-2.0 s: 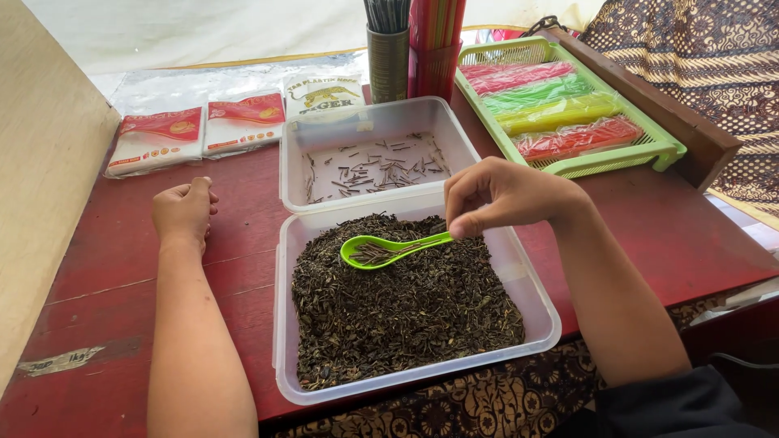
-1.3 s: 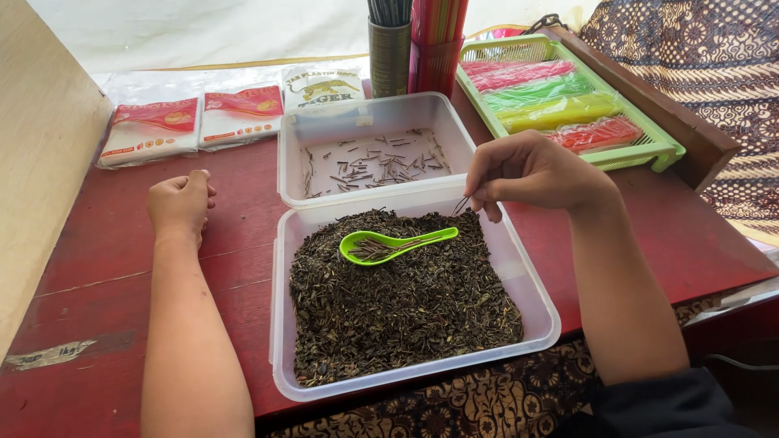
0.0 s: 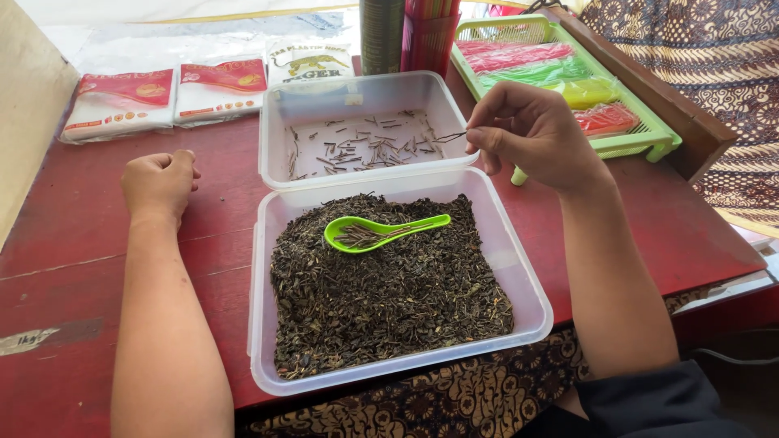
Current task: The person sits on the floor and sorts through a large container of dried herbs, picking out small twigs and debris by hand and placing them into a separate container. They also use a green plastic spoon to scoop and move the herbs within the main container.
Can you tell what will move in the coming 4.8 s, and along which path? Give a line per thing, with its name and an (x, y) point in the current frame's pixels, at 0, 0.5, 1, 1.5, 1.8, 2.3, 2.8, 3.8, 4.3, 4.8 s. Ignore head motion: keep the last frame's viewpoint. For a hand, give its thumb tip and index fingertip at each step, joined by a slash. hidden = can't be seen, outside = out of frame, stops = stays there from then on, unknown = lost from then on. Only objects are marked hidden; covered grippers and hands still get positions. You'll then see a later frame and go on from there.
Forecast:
thin brown twigs: (450, 136) (463, 113) (433, 199) (398, 295) (404, 299) (401, 309) (397, 314) (398, 319) (392, 317) (399, 316)
left hand: (186, 158)/(200, 176) (193, 159)/(206, 183) (218, 165)/(191, 192) (210, 171)/(177, 200) (216, 173)/(193, 201) (219, 176)/(201, 203) stops
right hand: (468, 136)/(474, 131) (482, 115)/(495, 111) (542, 148)/(544, 133) (413, 289)/(440, 292) (418, 296)/(427, 295) (418, 303)/(420, 302) (417, 308)/(419, 305) (418, 311)/(424, 310) (416, 306)/(416, 303) (415, 305)/(431, 308)

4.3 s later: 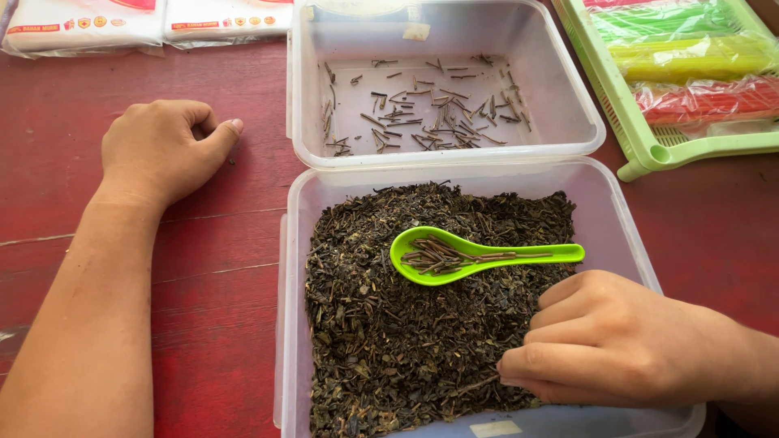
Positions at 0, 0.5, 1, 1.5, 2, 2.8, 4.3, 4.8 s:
right hand: (519, 382)/(508, 365) (513, 375)/(529, 375) (516, 381)/(531, 380) (516, 380)/(531, 373) (516, 383)/(515, 372) (512, 375)/(518, 369) (512, 375)/(517, 365) (516, 376)/(508, 360)

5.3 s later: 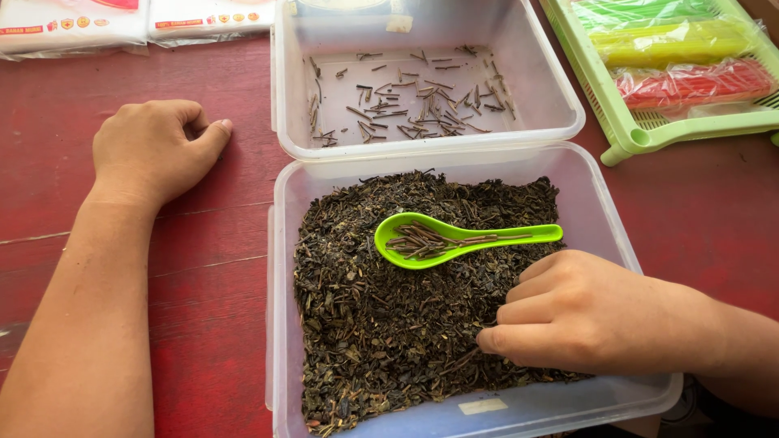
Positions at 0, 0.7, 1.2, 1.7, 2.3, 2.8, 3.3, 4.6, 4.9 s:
thin brown twigs: (459, 363) (461, 368) (463, 364) (481, 272) (462, 237) (458, 236) (463, 236) hidden hidden
right hand: (497, 343)/(489, 340) (501, 350)/(499, 348) (509, 357)/(493, 340) (526, 278)/(525, 263) (494, 233)/(499, 236) (493, 236)/(497, 240) (495, 238)/(502, 241) (579, 225)/(584, 227) (571, 223)/(582, 223)

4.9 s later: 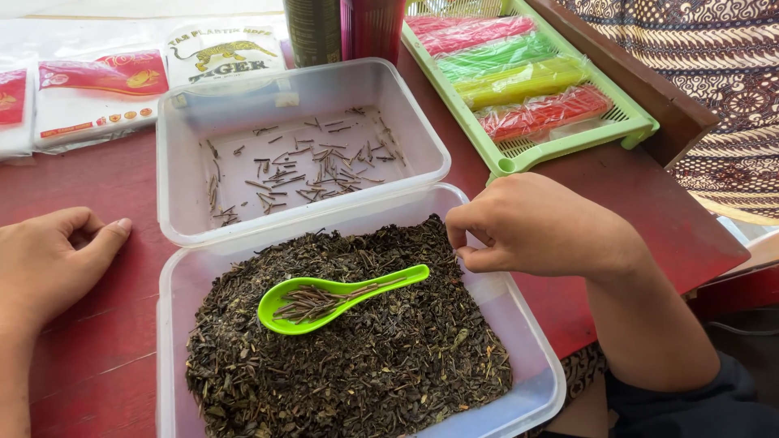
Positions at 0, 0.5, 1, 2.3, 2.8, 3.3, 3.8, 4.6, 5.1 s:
thin brown twigs: hidden hidden (450, 238) (432, 184) (437, 181) (440, 174) (442, 179) (427, 215) (424, 231)
right hand: (465, 254)/(474, 252) (465, 250)/(472, 251) (476, 235)/(478, 238) (445, 188)/(460, 186) (456, 180)/(468, 184) (459, 174)/(469, 177) (464, 179)/(473, 183) (452, 205)/(452, 206) (450, 226)/(445, 220)

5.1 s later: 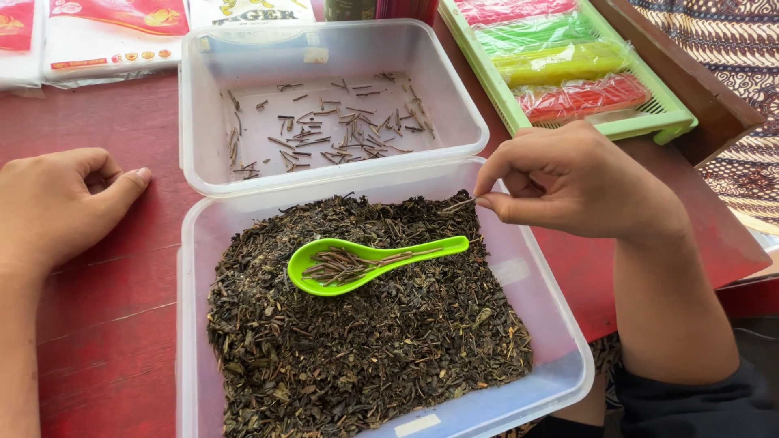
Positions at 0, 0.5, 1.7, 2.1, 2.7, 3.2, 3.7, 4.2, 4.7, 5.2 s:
thin brown twigs: (458, 204) (469, 230) (480, 236) (479, 236) (484, 226) (484, 226) (475, 226) stops
right hand: (486, 202)/(482, 194) (498, 219)/(495, 231) (498, 232)/(500, 238) (495, 232)/(496, 236) (507, 224)/(504, 228) (509, 221)/(508, 229) (492, 223)/(495, 228) (491, 224)/(494, 227) (496, 223)/(492, 227) (487, 226)/(489, 234)

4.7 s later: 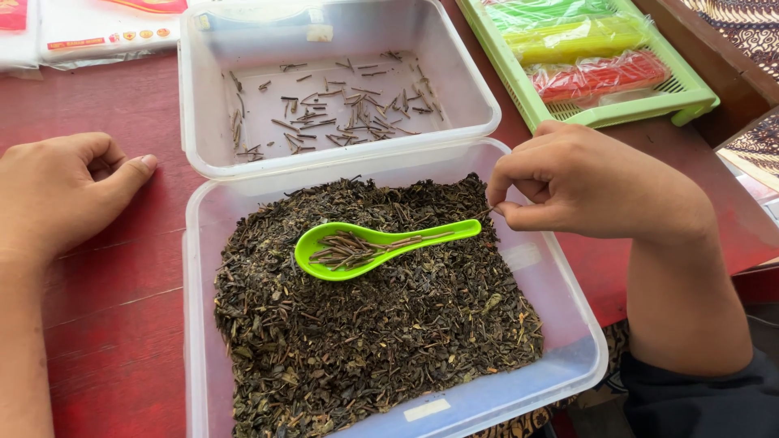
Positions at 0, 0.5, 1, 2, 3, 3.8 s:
right hand: (508, 208)/(503, 212) (498, 211)/(500, 219) (485, 209)/(490, 218) (482, 207)/(489, 217) (469, 215)/(485, 225) (483, 216)/(496, 224)

